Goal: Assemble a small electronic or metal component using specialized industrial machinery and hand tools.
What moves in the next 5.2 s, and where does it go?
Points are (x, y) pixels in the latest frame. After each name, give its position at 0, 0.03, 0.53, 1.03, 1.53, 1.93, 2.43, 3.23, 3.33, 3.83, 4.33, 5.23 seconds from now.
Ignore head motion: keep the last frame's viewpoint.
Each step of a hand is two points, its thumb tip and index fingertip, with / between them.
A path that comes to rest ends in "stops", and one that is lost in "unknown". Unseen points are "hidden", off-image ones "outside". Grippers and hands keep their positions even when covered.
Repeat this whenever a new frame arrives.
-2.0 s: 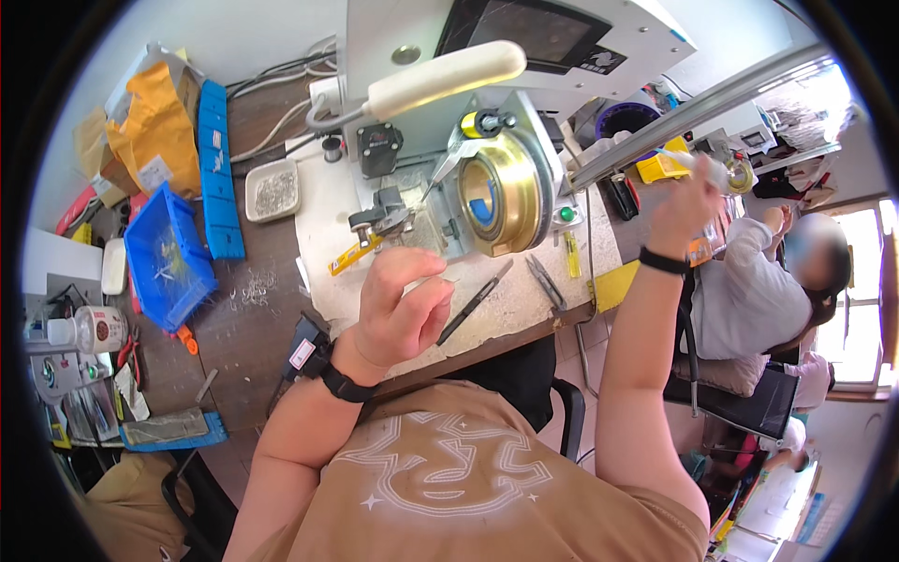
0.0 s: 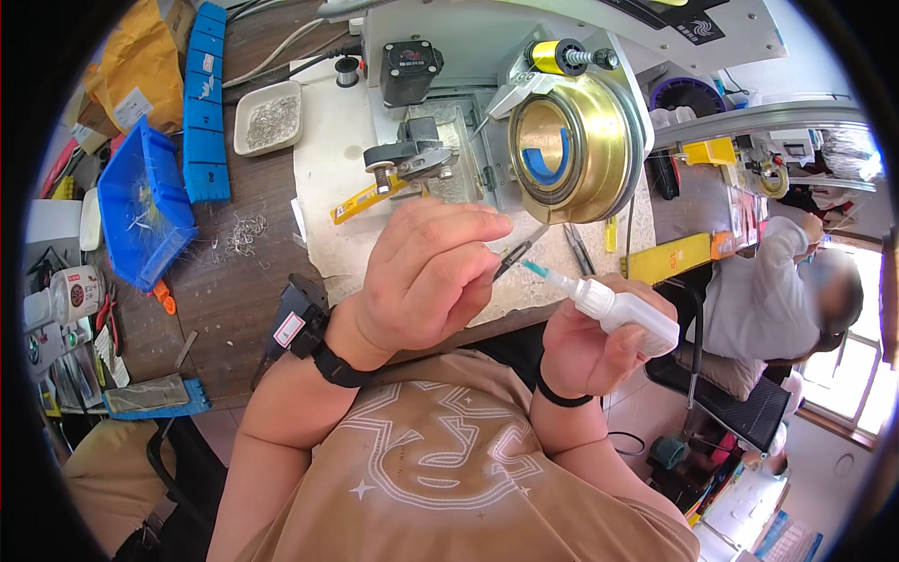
small white glue bottle: (625, 312) (625, 312) (735, 309) (755, 135) (723, 122) (693, 111) stops
black utility knife: (517, 253) (517, 253) (517, 253) (517, 253) (517, 253) (495, 277) (639, 332) (591, 311) (588, 311) (577, 311) (578, 313) (619, 334)
left hand: (488, 255)/(486, 258) (488, 255)/(486, 258) (476, 250)/(481, 247) (447, 244)/(442, 237) (458, 236)/(466, 235) (479, 247)/(481, 243) (477, 246)/(486, 247) stops
right hand: (628, 344)/(636, 296) (629, 343)/(635, 295) (730, 328)/(723, 307) (738, 121)/(731, 128) (725, 149)/(723, 153) (504, 283)/(498, 269) (627, 372)/(649, 333) (539, 320)/(578, 280) (528, 317)/(566, 280) (517, 304)/(551, 272) (517, 306)/(549, 277) unknown

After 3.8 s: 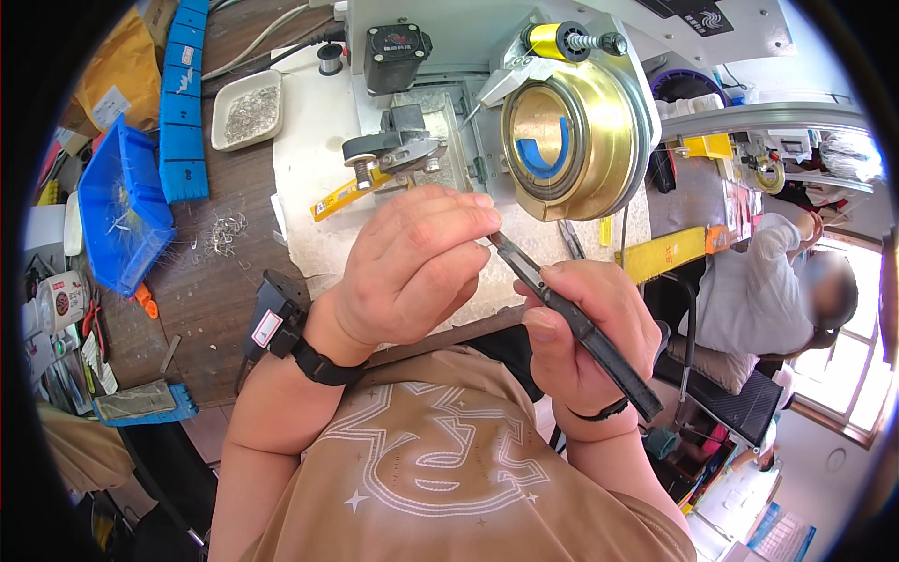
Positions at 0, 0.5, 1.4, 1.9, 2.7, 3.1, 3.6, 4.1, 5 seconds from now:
black utility knife: (576, 322) (576, 322) (619, 345) (640, 356) (526, 285) stops
left hand: (476, 248)/(479, 248) (470, 245)/(477, 247) (470, 248)/(480, 247) (471, 258)/(479, 265) (485, 229)/(496, 253) (496, 232)/(500, 257) (483, 252)/(503, 251) (413, 164)/(407, 155) (527, 326)/(595, 385)

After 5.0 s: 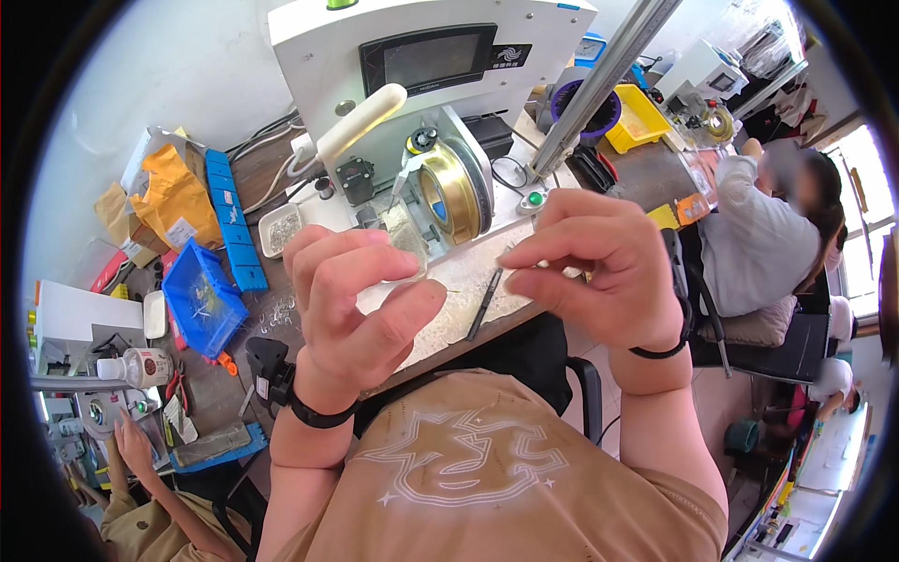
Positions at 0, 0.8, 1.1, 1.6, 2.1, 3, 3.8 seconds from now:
left hand: (410, 282)/(430, 290) (479, 314)/(455, 219) (522, 357)/(530, 327) (483, 335)/(483, 329) (426, 279)/(421, 283) (396, 277)/(389, 288) (381, 284)/(370, 295)
right hand: (518, 274)/(513, 255) (482, 297)/(487, 294) unknown

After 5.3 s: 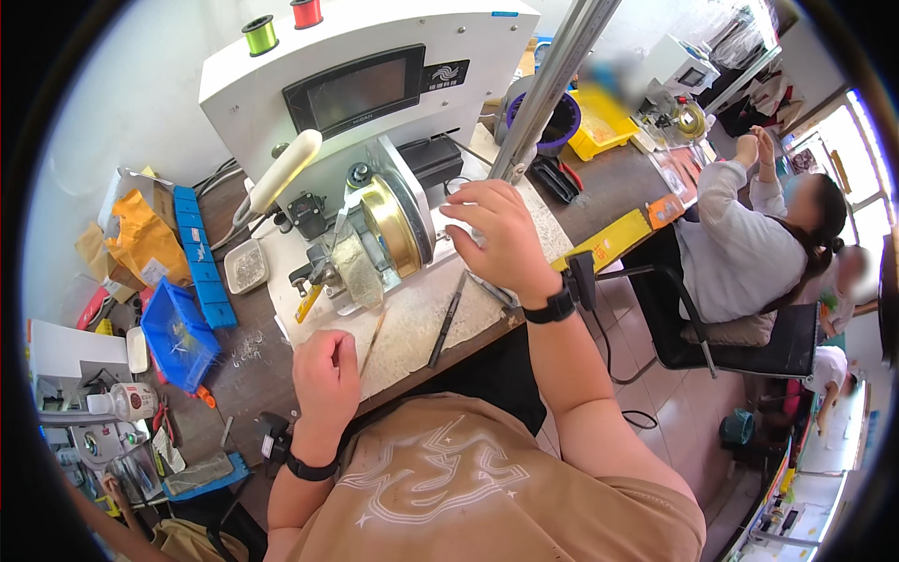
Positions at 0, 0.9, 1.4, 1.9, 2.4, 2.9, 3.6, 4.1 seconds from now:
left hand: (347, 339)/(347, 345) (279, 384)/(276, 379) (264, 386)/(262, 383) (267, 376)/(267, 372) (253, 384)/(251, 382) (249, 370)/(243, 367) (259, 386)/(264, 384) (277, 384)/(280, 378)
right hand: (454, 230)/(444, 220) (304, 385)/(302, 373) (321, 380)/(305, 362) (300, 389)/(284, 374) (271, 391)/(278, 390) (277, 381)/(283, 376) outside unknown

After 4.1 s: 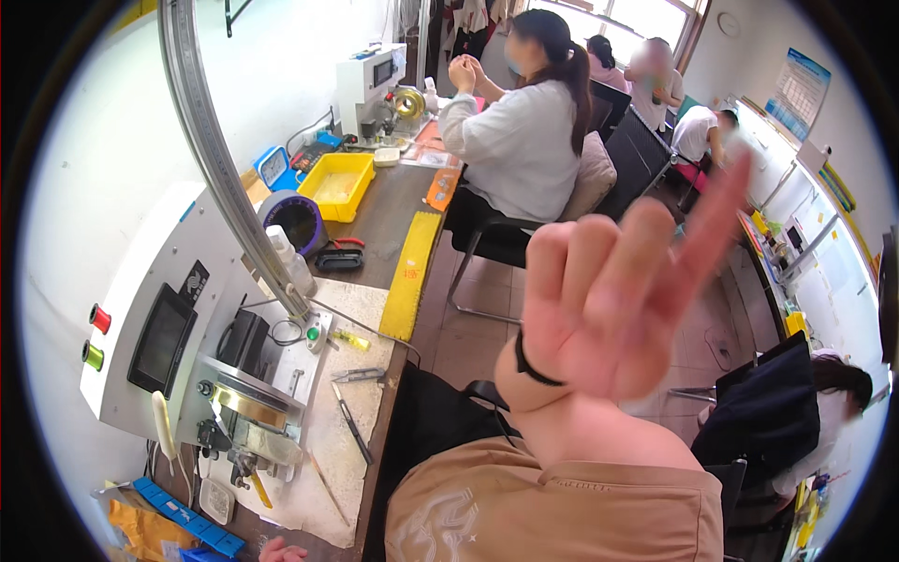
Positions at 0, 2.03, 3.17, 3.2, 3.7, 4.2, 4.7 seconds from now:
left hand: (284, 555)/(286, 551) (296, 489)/(302, 486) (251, 496)/(246, 494) (252, 495)/(245, 493) (263, 487)/(240, 472) (262, 454)/(252, 444) (228, 480)/(233, 475)
right hand: (641, 352)/(767, 200) (306, 481)/(317, 478) (266, 453)/(271, 459) (264, 450)/(269, 457) (263, 436)/(266, 446) (269, 440)/(272, 448) (249, 436)/(254, 444)

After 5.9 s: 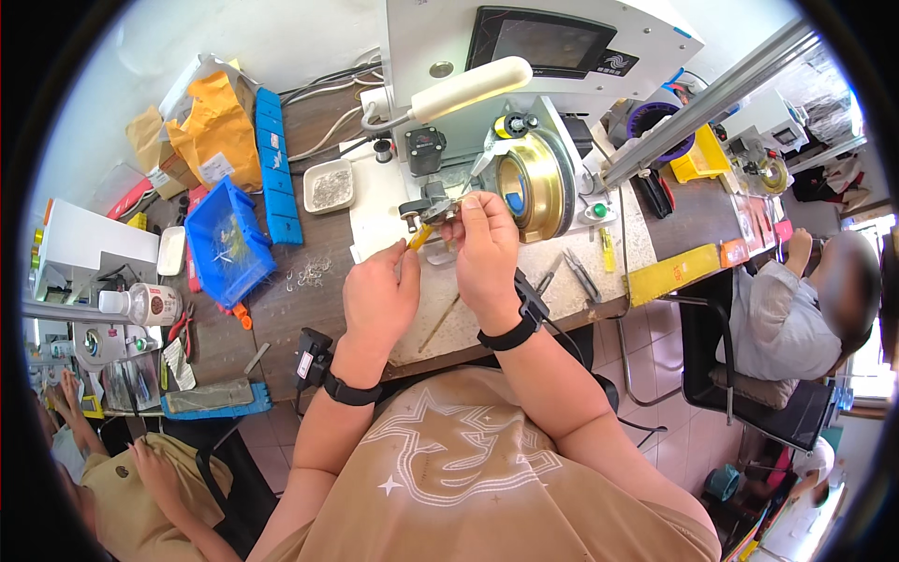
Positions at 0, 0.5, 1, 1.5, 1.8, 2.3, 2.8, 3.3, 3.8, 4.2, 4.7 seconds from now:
left hand: (413, 254)/(404, 237) (411, 231)/(413, 241) (411, 234)/(405, 247) (415, 258)/(408, 241) (486, 270)/(485, 238) (413, 232)/(405, 242) (383, 203)/(375, 216) (401, 220)/(400, 227) (411, 187)/(420, 197) (434, 198)/(430, 201) (455, 226)/(449, 220)
right hand: (468, 199)/(456, 204) (461, 198)/(457, 202) (473, 211)/(462, 213) (458, 275)/(456, 272) (489, 310)/(491, 306) (531, 313)/(534, 311) (527, 310)/(529, 308) (521, 308)/(523, 306) (490, 301)/(496, 299) (470, 244)/(460, 242) (470, 202)/(461, 210)

